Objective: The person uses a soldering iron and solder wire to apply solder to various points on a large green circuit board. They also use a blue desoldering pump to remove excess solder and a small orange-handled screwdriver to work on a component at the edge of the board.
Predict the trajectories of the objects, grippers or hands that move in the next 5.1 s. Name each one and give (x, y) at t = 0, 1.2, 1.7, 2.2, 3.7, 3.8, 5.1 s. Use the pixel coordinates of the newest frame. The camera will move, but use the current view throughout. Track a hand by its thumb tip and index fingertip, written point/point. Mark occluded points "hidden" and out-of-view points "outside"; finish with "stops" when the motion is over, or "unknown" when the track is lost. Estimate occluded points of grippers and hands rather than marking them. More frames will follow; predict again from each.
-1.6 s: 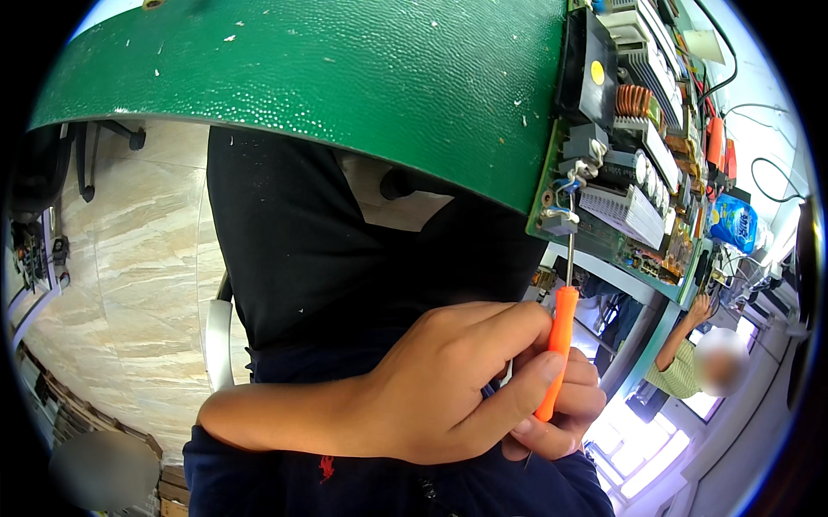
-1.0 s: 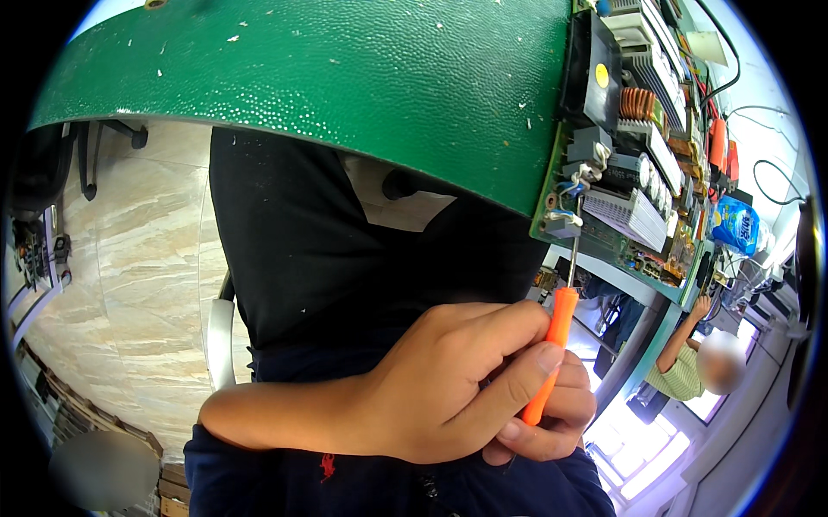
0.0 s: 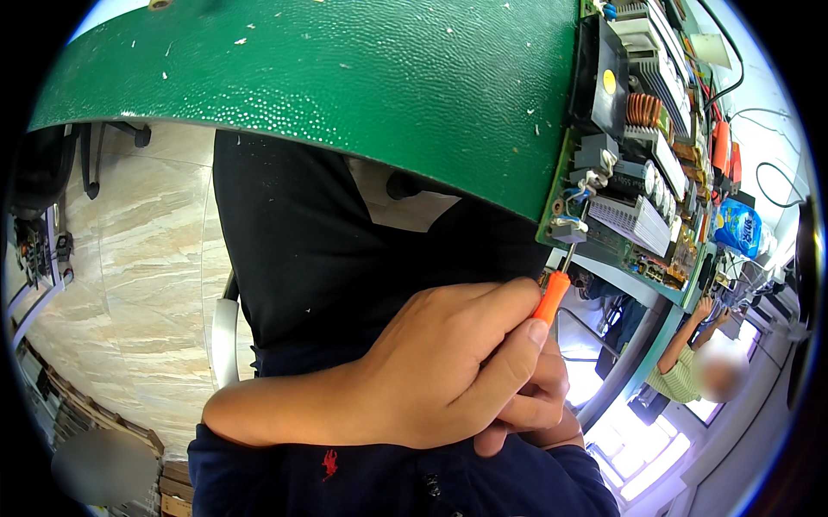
small orange-handled screwdriver: (546, 308) (531, 310) (530, 310) (542, 307) (552, 306) (552, 307) (559, 291)
left hand: (537, 332)/(527, 331) (517, 245)/(510, 268) (519, 248)/(522, 261) (523, 244)/(525, 253) (559, 292)/(548, 290) (558, 288)/(547, 289) (535, 249)/(535, 271)
right hand: (470, 448)/(471, 394) (467, 395)/(475, 382) (469, 385)/(473, 377) (458, 419)/(493, 371) (492, 361)/(517, 356) (493, 361)/(518, 357) (501, 365)/(536, 345)

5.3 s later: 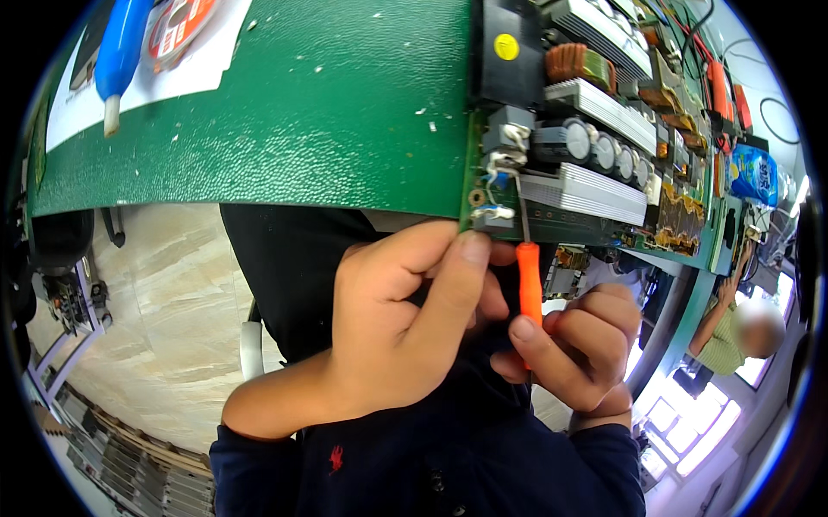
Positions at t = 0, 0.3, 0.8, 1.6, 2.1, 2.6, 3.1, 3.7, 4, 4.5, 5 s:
small orange-handled screwdriver: (530, 275) (520, 274) (524, 267) (527, 266) (542, 260) (547, 261) (554, 256) (539, 329) (614, 351) (610, 297) (632, 289)
left hand: (477, 241)/(501, 258) (455, 238)/(487, 251) (437, 242)/(475, 260) (439, 239)/(482, 262) (446, 237)/(489, 259) (446, 237)/(490, 253) (450, 230)/(493, 243) (439, 223)/(478, 234) (414, 220)/(451, 231) (373, 232)/(421, 236) (363, 237)/(409, 243)
right hand: (498, 354)/(511, 331) (509, 339)/(531, 281) (538, 359)/(540, 275) (550, 330)/(550, 278) (554, 372)/(560, 271) (552, 380)/(565, 270) (575, 340)/(579, 261) (552, 397)/(552, 335) (602, 397)/(622, 367) (604, 343)/(624, 318) (629, 338)/(639, 306)

